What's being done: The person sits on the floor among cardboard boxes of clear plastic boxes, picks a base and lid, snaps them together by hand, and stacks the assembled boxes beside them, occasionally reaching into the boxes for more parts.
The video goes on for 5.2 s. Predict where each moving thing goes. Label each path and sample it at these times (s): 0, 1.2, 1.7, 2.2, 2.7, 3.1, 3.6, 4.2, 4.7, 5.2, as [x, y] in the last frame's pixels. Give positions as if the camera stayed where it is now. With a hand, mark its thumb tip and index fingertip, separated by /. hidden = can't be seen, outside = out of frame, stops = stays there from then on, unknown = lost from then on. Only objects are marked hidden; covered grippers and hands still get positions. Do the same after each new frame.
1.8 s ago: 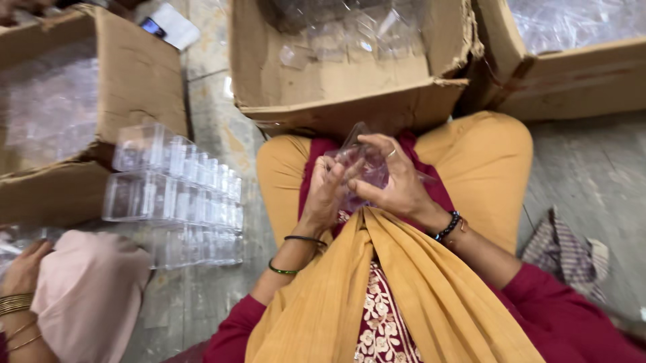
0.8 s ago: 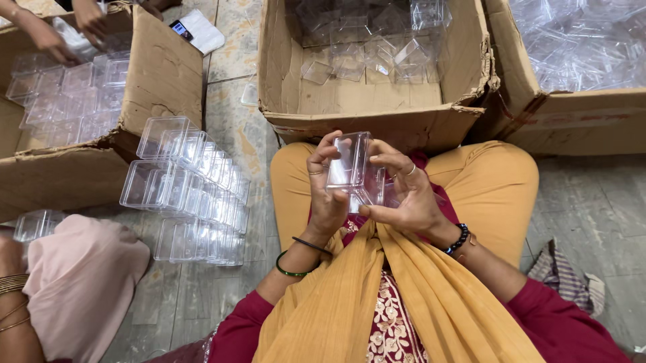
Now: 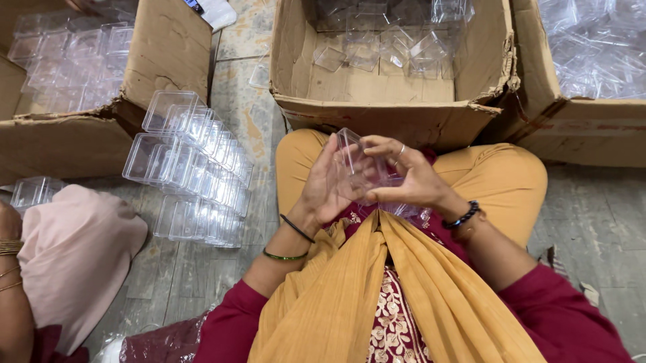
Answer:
clear plastic box base: [355, 166] [165, 220] [156, 210] stops
clear plastic lid: [361, 166] [161, 219] [148, 207] stops
clear plastic box base: hidden [388, 202] [388, 202] [388, 202] [395, 202] [387, 176] [367, 149] [355, 143] [368, 157] [364, 165]
clear plastic lid: hidden hidden hidden [411, 199] [478, 189] [477, 212] [413, 170] [387, 155] [387, 158] [370, 164]
left hand: [330, 137]/[364, 143] [153, 221]/[150, 226] [119, 218]/[77, 221] [340, 185]/[331, 163] [426, 234]/[417, 200] [367, 179]/[366, 180] [342, 145]/[358, 145] [353, 156]/[345, 110] [378, 191]/[366, 133] [347, 147]/[363, 136]
right hand: [370, 196]/[367, 154] [371, 184]/[372, 149] [440, 154]/[450, 138] [399, 189]/[392, 180] [484, 192]/[493, 174] [465, 235]/[477, 195] [430, 163]/[421, 155] [376, 188]/[394, 143] [382, 197]/[403, 145] [382, 205]/[382, 155]

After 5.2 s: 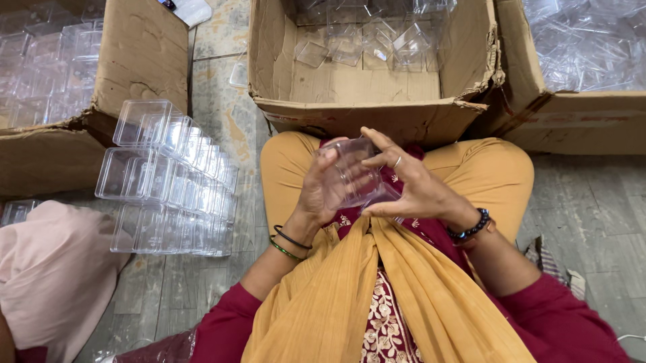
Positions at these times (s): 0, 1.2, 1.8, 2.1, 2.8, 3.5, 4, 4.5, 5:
clear plastic box base: [350, 173] [334, 165] [145, 226] [134, 220] [110, 229] [110, 229] hidden hidden hidden
clear plastic lid: [356, 171] [339, 164] [141, 227] [130, 220] [97, 229] [97, 229] hidden hidden hidden
clear plastic lid: hidden hidden [343, 216] [343, 216] [372, 199] [443, 172] outside hidden hidden
clear plastic lids: [344, 45] [344, 45] [344, 45] [344, 45] [344, 45] [344, 45] [344, 45] [344, 45] [335, 55]
clear plastic lids: [378, 50] [378, 50] [378, 50] [378, 50] [378, 50] [378, 50] [378, 50] [378, 37] [378, 55]
left hand: [332, 155]/[348, 141] [321, 148]/[310, 133] [178, 232]/[115, 230] [164, 222]/[106, 232] [158, 245]/[98, 249] [324, 109]/[317, 100] [334, 43]/[315, 34] [336, 60]/[318, 46] [338, 58]/[321, 45]
right hand: [370, 213]/[368, 162] [357, 182]/[352, 152] [353, 318]/[296, 298] outside [356, 204]/[341, 180] [450, 170]/[446, 166] [410, 36]/[425, 17] [363, 53]/[372, 33] [368, 60]/[366, 49]

